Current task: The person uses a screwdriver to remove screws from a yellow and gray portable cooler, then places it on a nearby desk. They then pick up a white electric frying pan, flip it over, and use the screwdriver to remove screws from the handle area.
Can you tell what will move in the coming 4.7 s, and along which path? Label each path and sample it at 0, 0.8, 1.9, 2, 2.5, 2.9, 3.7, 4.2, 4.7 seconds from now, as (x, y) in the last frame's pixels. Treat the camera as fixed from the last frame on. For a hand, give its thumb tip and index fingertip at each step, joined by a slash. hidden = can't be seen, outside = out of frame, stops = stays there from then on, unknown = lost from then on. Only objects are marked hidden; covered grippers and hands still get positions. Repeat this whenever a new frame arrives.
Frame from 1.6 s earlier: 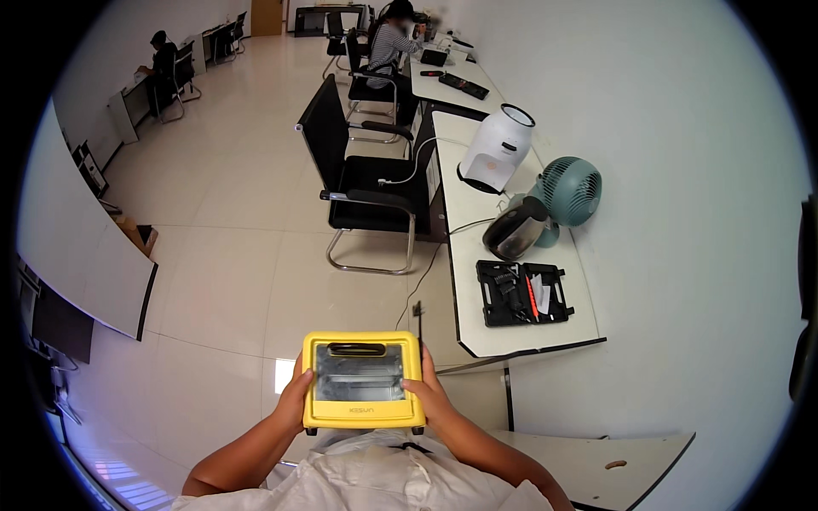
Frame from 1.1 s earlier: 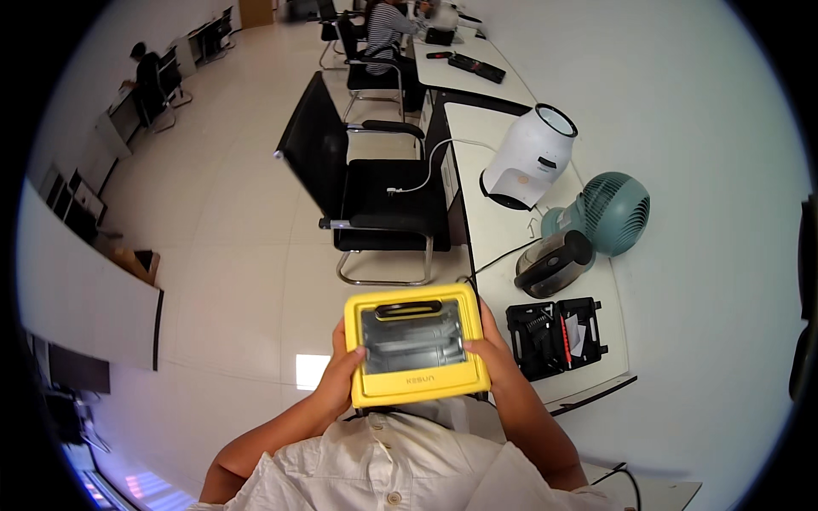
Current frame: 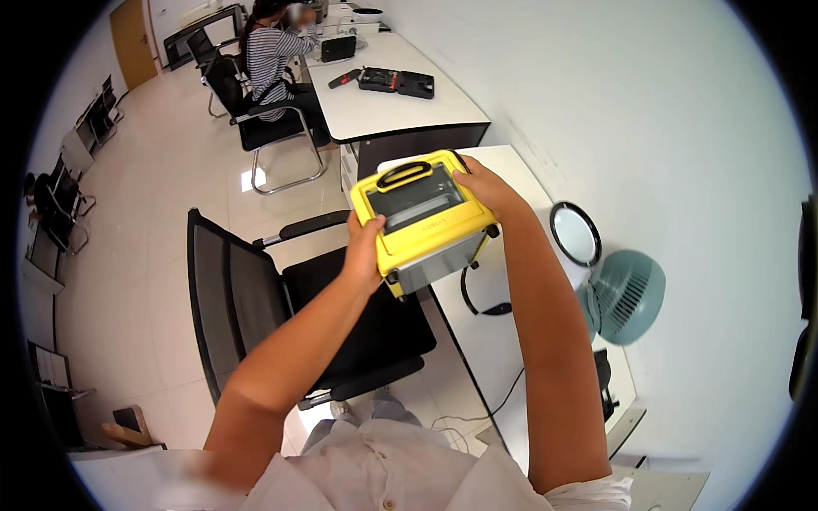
yellow and gray box-shaped appliance: (424, 221) (470, 208) (462, 205) (462, 203) (453, 205) (455, 202) (473, 192) (475, 174) (479, 184)
left hand: (382, 218)/(369, 205) (466, 202)/(429, 199) (288, 470)/(290, 463) (291, 488)/(292, 483) (295, 492)/(287, 488) (292, 476)/(283, 471) (305, 479)/(295, 473) (306, 481)/(294, 475) (308, 499)/(299, 496)
right hand: (455, 172)/(451, 161) (496, 165)/(498, 170) (483, 158)/(493, 151) (479, 158)/(490, 148) (456, 154)/(466, 143) (442, 194)/(433, 159) (456, 168)/(450, 148) (434, 179)/(428, 153) (428, 205)/(430, 196)

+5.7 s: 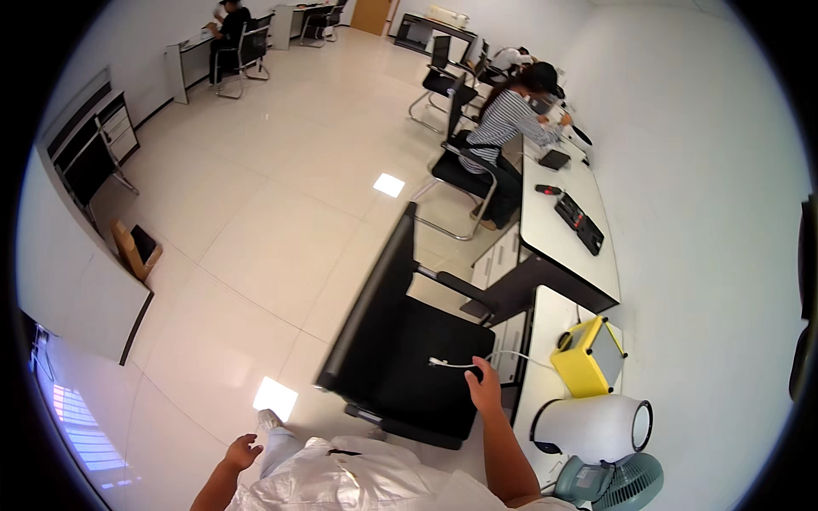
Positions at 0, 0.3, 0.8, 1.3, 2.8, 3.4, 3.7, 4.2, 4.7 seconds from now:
left hand: (262, 448)/(255, 437) (204, 435)/(198, 429) (194, 396)/(191, 393) (184, 232)/(182, 233) (305, 96)/(302, 99) (402, 75)/(404, 76) (410, 77)/(411, 79) (450, 84)/(450, 88) (474, 97)/(473, 100)
right hand: (470, 372)/(477, 358) (385, 321)/(397, 300) (338, 268)/(359, 250) (314, 157)/(323, 146) (387, 118)/(390, 121) (409, 122)/(412, 127) (453, 105)/(454, 109) (453, 107)/(454, 112) (520, 113)/(521, 115)

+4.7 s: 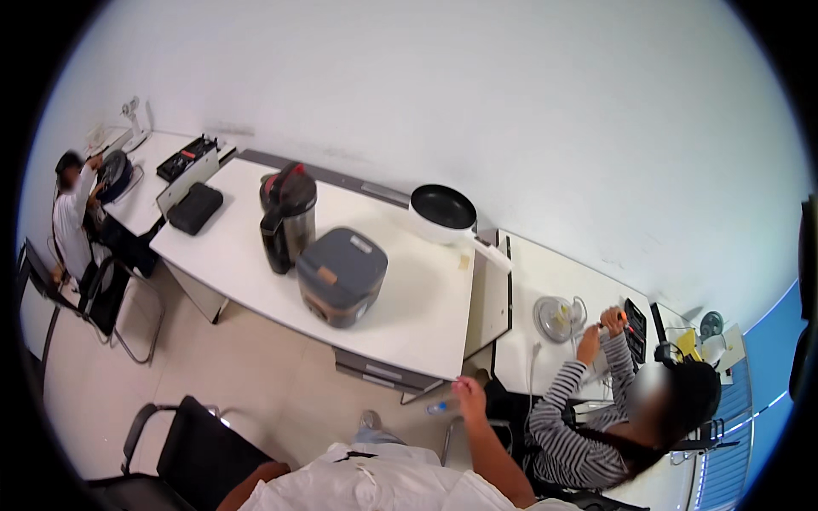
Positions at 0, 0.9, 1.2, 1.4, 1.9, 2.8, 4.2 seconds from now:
white electric frying pan: (442, 215) (447, 213) (451, 214) (451, 215) (447, 224) (453, 447) outside
left hand: (298, 464)/(292, 457) (273, 376)/(272, 374) (277, 377)/(277, 375) (284, 372)/(284, 369) (283, 374)/(282, 371) (320, 440)/(321, 432) outside
right hand: (461, 385)/(459, 381) (485, 271)/(494, 259) (459, 279)/(475, 273) (449, 279)/(466, 279) (438, 316)/(456, 314) outside unknown

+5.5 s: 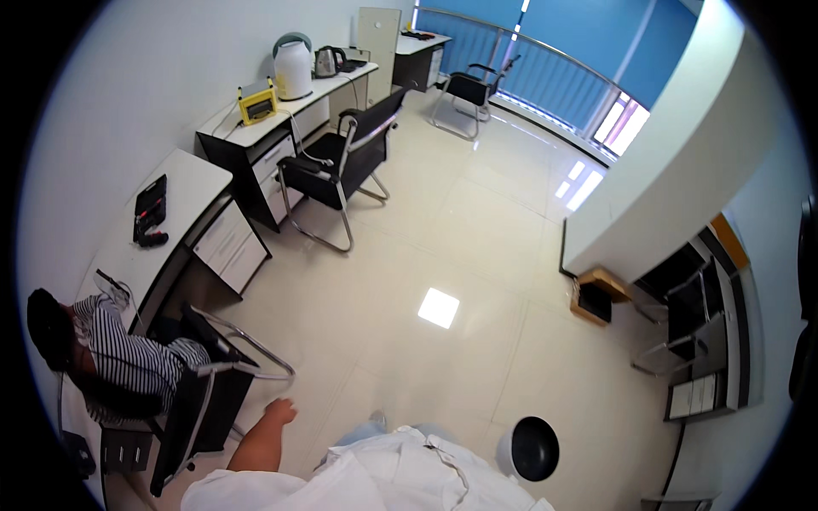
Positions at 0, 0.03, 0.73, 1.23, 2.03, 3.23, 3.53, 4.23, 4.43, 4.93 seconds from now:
white electric frying pan: (530, 450) (532, 440) (505, 176) (478, 103) (428, 34) (391, 30) stops
black office chair with chrome frame: (470, 92) (470, 92) (470, 92) (470, 92) (470, 92) (454, 96) (450, 97) (450, 102) (443, 91) (435, 86)
left hand: (295, 411)/(290, 404) (305, 398)/(301, 390) (360, 254)/(355, 252) (457, 112)/(454, 115) (376, 119)/(371, 124) (436, 82)/(434, 87) (446, 84)/(444, 91) (457, 88)/(455, 93) (454, 91)/(452, 94) (446, 95)/(446, 98)
right hand: (485, 485)/(501, 482) (487, 476)/(502, 473) (521, 238)/(530, 230) (495, 143)/(503, 140) (444, 53)/(448, 50) (410, 39)/(410, 38) (409, 39)/(406, 38) (437, 59)/(436, 60) (441, 61)/(441, 63) (441, 63)/(442, 65)

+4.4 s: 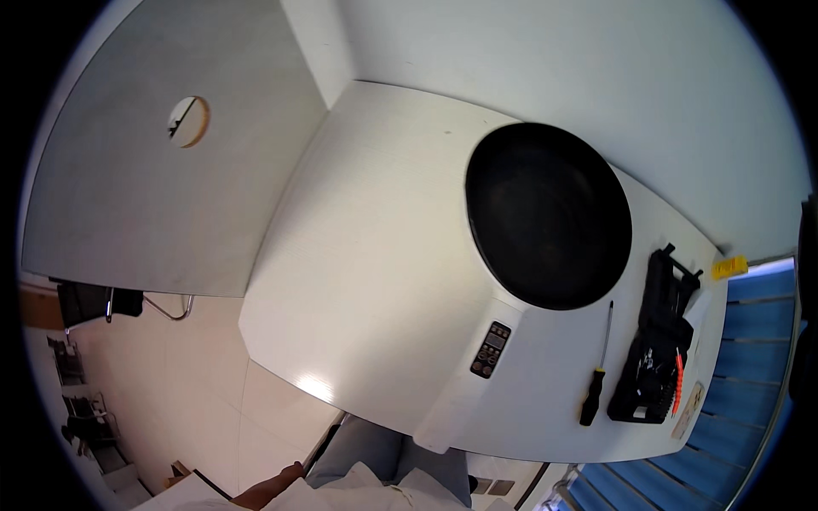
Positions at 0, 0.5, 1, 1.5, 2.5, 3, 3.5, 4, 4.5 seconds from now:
white electric frying pan: (547, 220) (547, 220) (547, 220) (547, 220) (547, 220) (547, 220) (547, 220) (547, 220) (550, 198)
black and yellow screwdriver: (597, 374) (597, 374) (597, 374) (597, 374) (597, 374) (597, 374) (597, 374) (598, 365) (646, 378)
black office chair with chrome frame: (320, 454) (316, 438) (313, 420) (314, 412) (307, 415) (319, 405) (326, 413) (326, 413) hidden
left hand: (304, 475)/(295, 467) (292, 454)/(286, 450) (305, 428)/(292, 416) (300, 421)/(291, 413) (297, 419)/(295, 407) (307, 399)/(304, 384) (323, 412)/(318, 393) (455, 360)/(493, 370) (519, 339)/(540, 327)
right hand: (477, 474)/(489, 467) (475, 472)/(485, 469) (486, 455)/(495, 454) (485, 461)/(492, 461) (479, 471)/(489, 469) (494, 450)/(501, 447) (488, 468)/(497, 450) (580, 385)/(597, 371) (621, 410)/(649, 400)

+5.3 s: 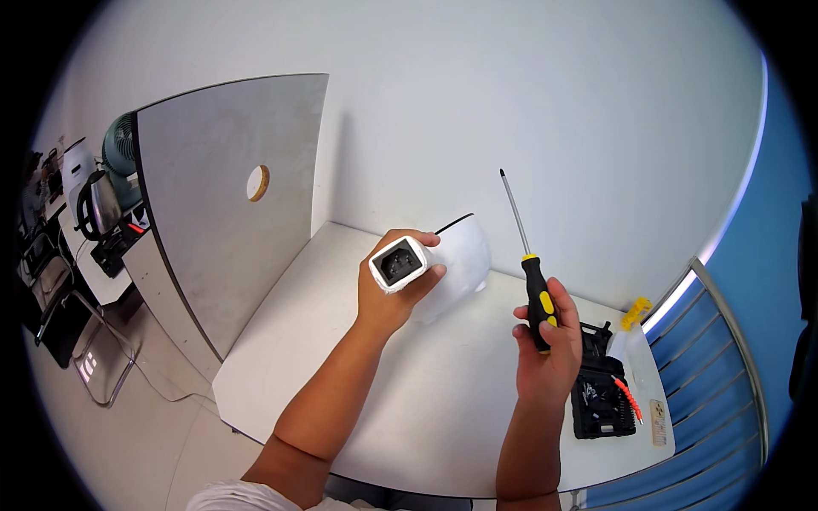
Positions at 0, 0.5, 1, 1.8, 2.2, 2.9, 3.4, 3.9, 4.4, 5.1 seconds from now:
white electric frying pan: (447, 266) (454, 266) (463, 268) (427, 258) (450, 276) (438, 281) (458, 316) (469, 331) (473, 336) (467, 339)
black and yellow screwdriver: (530, 262) (542, 286) (576, 268) (523, 281) (532, 280) (569, 278) (581, 270) (584, 268) (562, 315) (537, 359)
left hand: (444, 266)/(433, 245) (455, 271)/(411, 216) (452, 280)/(433, 211) (380, 227)/(332, 200) (353, 229)/(315, 206) (305, 303)/(281, 286) (324, 365)/(318, 351) (396, 430)/(407, 418) (405, 466)/(395, 415) (407, 459)/(401, 423)
right hand: (546, 328)/(551, 283) (565, 359)/(570, 325) (590, 341)/(597, 303) (557, 353)/(564, 308) (562, 349)/(569, 309) (594, 353)/(602, 314) (603, 346)/(610, 303) (622, 305)/(641, 291) (625, 310)/(633, 286) (611, 327)/(611, 294)

